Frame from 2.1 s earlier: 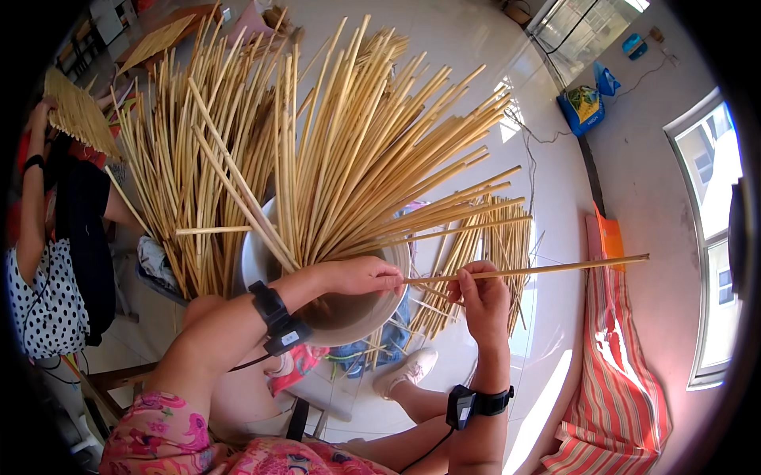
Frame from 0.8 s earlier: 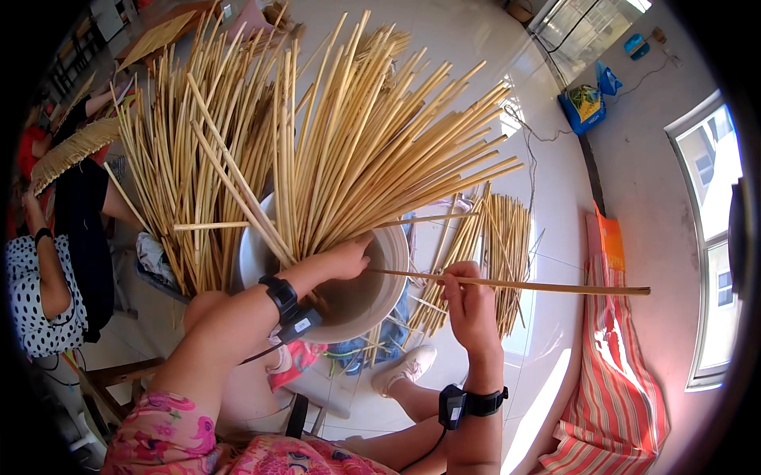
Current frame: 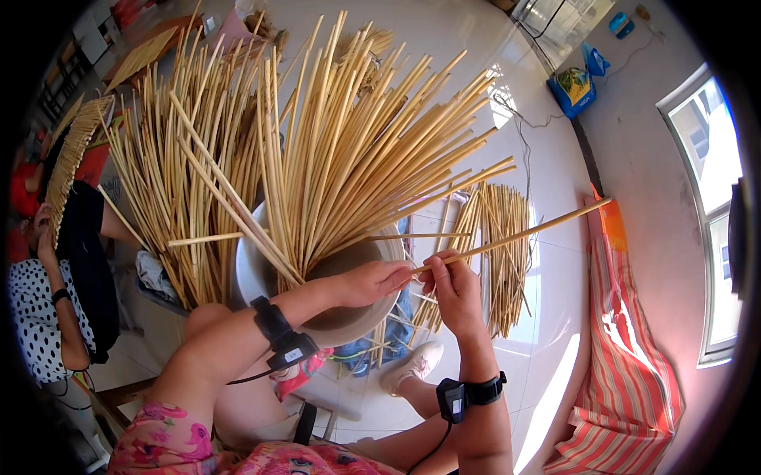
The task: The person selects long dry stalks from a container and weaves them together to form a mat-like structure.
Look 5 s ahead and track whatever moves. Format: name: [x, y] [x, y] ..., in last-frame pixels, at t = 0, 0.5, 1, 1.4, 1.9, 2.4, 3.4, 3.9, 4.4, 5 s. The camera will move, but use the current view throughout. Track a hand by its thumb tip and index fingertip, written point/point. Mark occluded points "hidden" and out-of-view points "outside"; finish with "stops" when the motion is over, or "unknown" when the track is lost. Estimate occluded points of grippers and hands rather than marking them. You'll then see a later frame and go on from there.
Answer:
long thin dry stalk: [499, 242] [527, 274] [387, 251] [311, 167] [297, 162] [443, 243] [441, 257] [483, 252] [518, 269] [437, 274]
left hand: [409, 275]/[407, 284] [364, 269]/[353, 275] [406, 263]/[416, 239] [314, 162]/[326, 186] [298, 152]/[310, 178] [374, 287]/[370, 284] [389, 271]/[392, 273] [401, 279]/[392, 278] [374, 287]/[372, 281] [368, 293]/[377, 279]
right hand: [438, 259]/[433, 264] [589, 273]/[574, 279] [454, 260]/[435, 260] [403, 279]/[377, 288] [429, 262]/[412, 270] [425, 260]/[425, 256] [414, 269]/[409, 268] [470, 248]/[452, 260] [564, 253]/[546, 264] [400, 283]/[399, 280]

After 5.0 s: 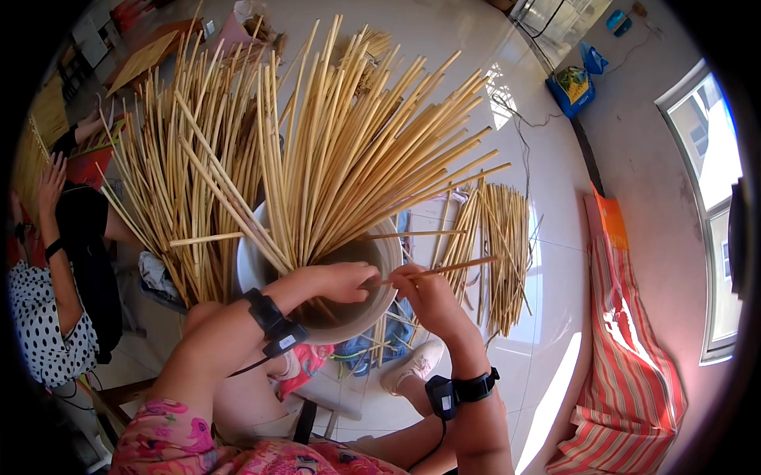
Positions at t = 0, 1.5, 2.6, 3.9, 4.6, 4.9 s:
long thin dry stalk: [434, 272] [510, 272] [515, 272] [518, 257] [518, 245] [351, 53]
left hand: [368, 292]/[377, 278] [375, 279]/[376, 289] [374, 288]/[399, 282] [374, 286]/[369, 294] [379, 278]/[376, 271] [292, 183]/[294, 179]
right hand: [398, 281]/[397, 278] [564, 258]/[548, 268] [563, 258]/[544, 268] [556, 244]/[535, 253] [534, 240]/[512, 243] [536, 235]/[517, 228]

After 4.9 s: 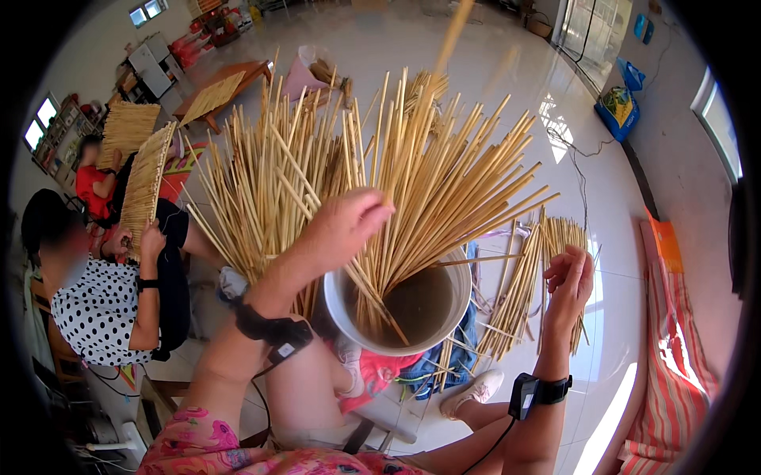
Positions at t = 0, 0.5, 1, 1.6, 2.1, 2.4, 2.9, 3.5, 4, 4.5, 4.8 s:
long thin dry stalk: [422, 107] [206, 119] [233, 136] hidden hidden hidden hidden hidden hidden hidden hidden
long thick dry stalk: [313, 196] [313, 196] [313, 196] [313, 196] [313, 196] [313, 196] [313, 196] [323, 226] [375, 209] [494, 246] [524, 256]
left hand: [381, 212]/[381, 208] [232, 197]/[238, 196] [256, 204]/[255, 211] [249, 209]/[252, 212] [288, 193]/[276, 193] [282, 187]/[283, 198] [276, 178]/[263, 171] [313, 209]/[310, 214] [373, 218]/[372, 222] [478, 282]/[482, 280] [419, 295]/[418, 293]
right hand: [581, 252]/[565, 247] [565, 251]/[551, 250] [545, 250]/[532, 252] [542, 250]/[528, 252] [530, 248]/[517, 255] [522, 249]/[510, 257] [509, 255]/[498, 265] [513, 260]/[506, 271] [473, 271]/[474, 273] [464, 280]/[464, 273] [481, 275]/[481, 280]

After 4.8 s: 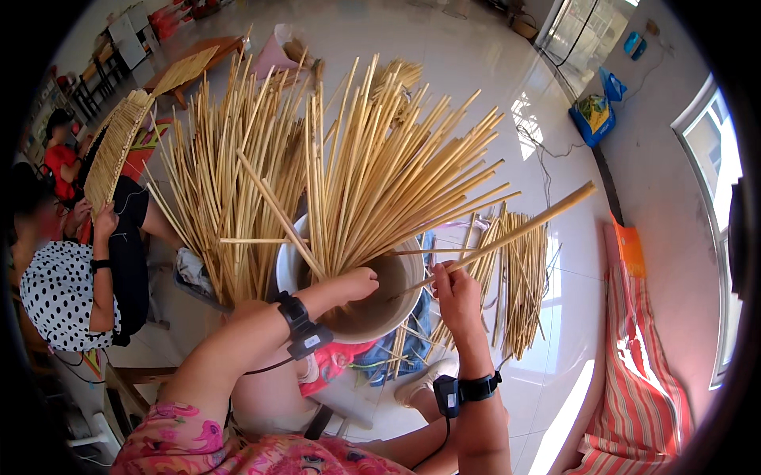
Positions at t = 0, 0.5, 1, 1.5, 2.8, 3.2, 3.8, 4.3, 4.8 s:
long thick dry stalk: [482, 252] [484, 293] [516, 273] [518, 282] [484, 301] [508, 270] [511, 290] [501, 279] [502, 271]
left hand: [376, 283]/[376, 281] [371, 282]/[371, 283] [406, 290]/[402, 302] [403, 293]/[403, 302] [376, 288]/[372, 283] [419, 292]/[420, 297] [362, 300]/[368, 287] [383, 301]/[388, 298] [378, 300]/[387, 297]
right hand: [438, 268]/[438, 273] [432, 278]/[431, 276] [500, 266]/[487, 272] [525, 270]/[509, 278] [427, 285]/[427, 283] [441, 276]/[435, 281] [455, 282]/[450, 282] [438, 281]/[437, 287] [448, 277]/[446, 285]

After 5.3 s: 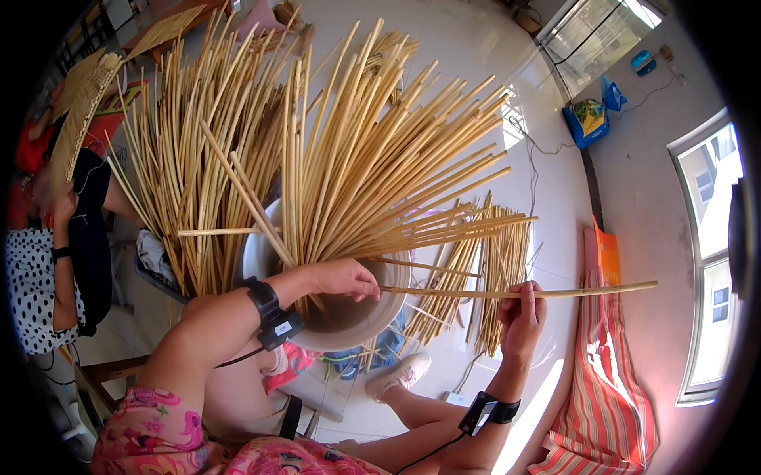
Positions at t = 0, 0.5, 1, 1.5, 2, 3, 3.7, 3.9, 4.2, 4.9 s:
right hand: [532, 282]/[516, 291] [525, 286]/[514, 291] [508, 286]/[496, 294] [516, 285]/[504, 292] [516, 285]/[504, 292] [520, 285]/[511, 294] [511, 292]/[502, 298] [501, 297]/[493, 301] stops

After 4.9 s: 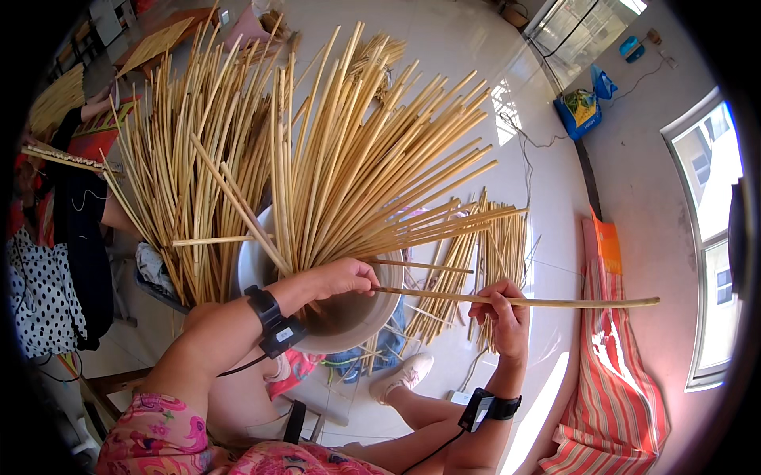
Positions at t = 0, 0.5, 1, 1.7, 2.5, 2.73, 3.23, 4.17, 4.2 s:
long thick dry stalk: [516, 302] [516, 300] [506, 291] [490, 284] [504, 315] [520, 317] [508, 278] [516, 287] [516, 287]
left hand: [373, 290]/[373, 290] [374, 291]/[373, 292] [369, 280]/[369, 281] [364, 290]/[370, 285] [355, 297]/[351, 296] [325, 296]/[325, 291] [351, 300]/[355, 300] [384, 291]/[373, 298] [384, 292]/[375, 298]
right hand: [495, 291]/[486, 296] [492, 289]/[482, 295] [461, 285]/[455, 294] [413, 293]/[413, 294] [435, 298]/[429, 308] [461, 298]/[451, 309] [492, 274]/[476, 282] [526, 276]/[511, 286] [526, 276]/[511, 286]

